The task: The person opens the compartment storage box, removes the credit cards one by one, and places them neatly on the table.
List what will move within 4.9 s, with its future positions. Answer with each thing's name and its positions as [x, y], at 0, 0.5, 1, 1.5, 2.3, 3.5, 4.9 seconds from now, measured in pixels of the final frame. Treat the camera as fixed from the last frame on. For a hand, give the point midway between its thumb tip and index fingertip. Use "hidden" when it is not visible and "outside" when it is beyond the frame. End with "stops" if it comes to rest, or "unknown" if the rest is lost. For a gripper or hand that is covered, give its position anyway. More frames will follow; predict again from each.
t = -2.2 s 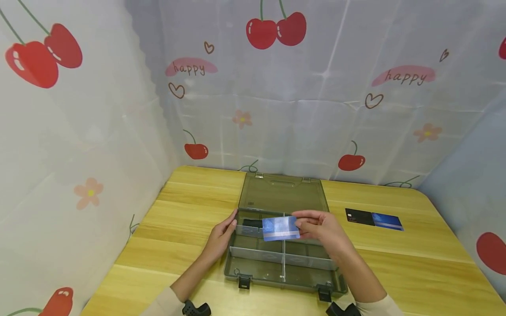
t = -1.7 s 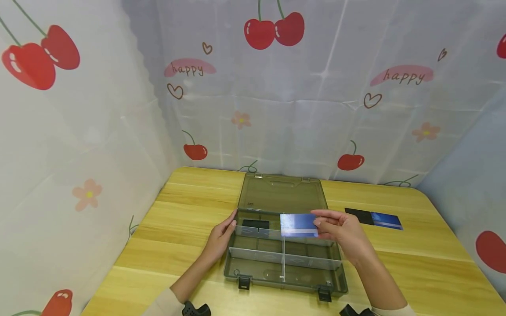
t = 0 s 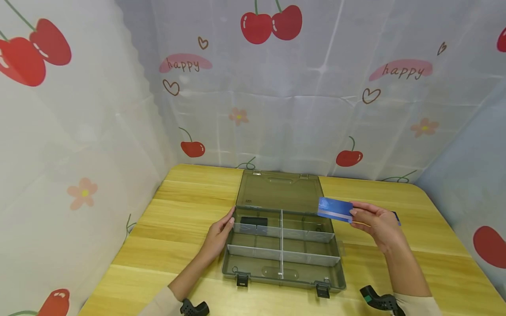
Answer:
blue credit card: [336, 210] [345, 208] [355, 207] [361, 211] [364, 216] [364, 227] [363, 227]
right hand: [353, 206] [362, 206] [373, 207] [377, 210] [379, 216] [377, 223] [379, 225]

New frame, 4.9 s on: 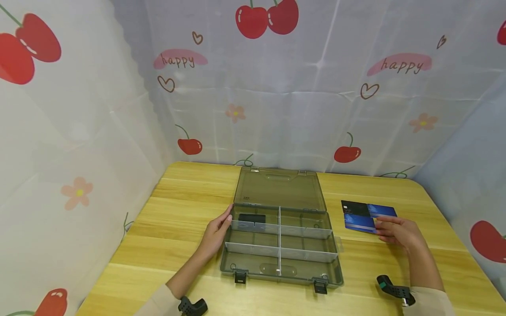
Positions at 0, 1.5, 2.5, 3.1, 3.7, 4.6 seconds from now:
right hand: [377, 222] [373, 215] [361, 236] [363, 236] [360, 212] [312, 195]

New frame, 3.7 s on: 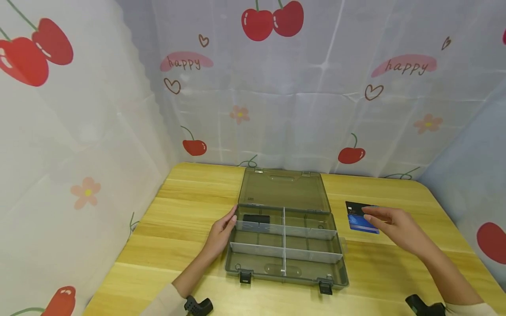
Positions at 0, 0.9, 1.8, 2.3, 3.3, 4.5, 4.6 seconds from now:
right hand: [365, 213] [317, 196] [286, 202] [279, 202] [268, 207] stops

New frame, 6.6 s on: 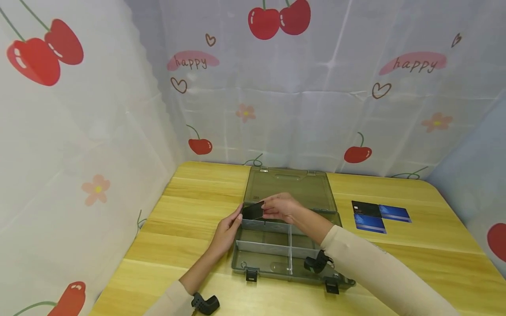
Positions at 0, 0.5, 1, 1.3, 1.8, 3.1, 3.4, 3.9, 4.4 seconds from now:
black credit card: [254, 211] [261, 204] [268, 204] [272, 204] [281, 208] [316, 211] [324, 208] [337, 205] [354, 203]
right hand: [264, 205] [274, 200] [284, 198] [288, 198] [298, 201] [331, 204] [340, 202] [355, 199] [371, 199]

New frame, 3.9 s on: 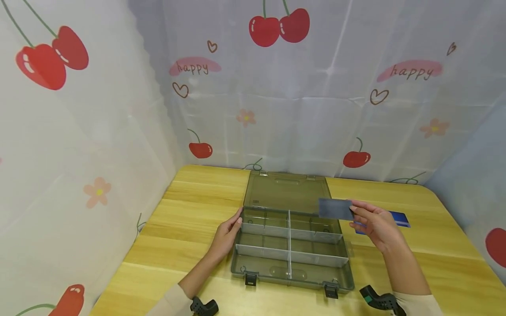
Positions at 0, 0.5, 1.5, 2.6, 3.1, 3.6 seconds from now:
black credit card: [336, 209] [353, 207] [381, 210] [397, 218] [400, 226] [402, 230]
right hand: [353, 203] [370, 203] [399, 207] [414, 217] [416, 222] [419, 226]

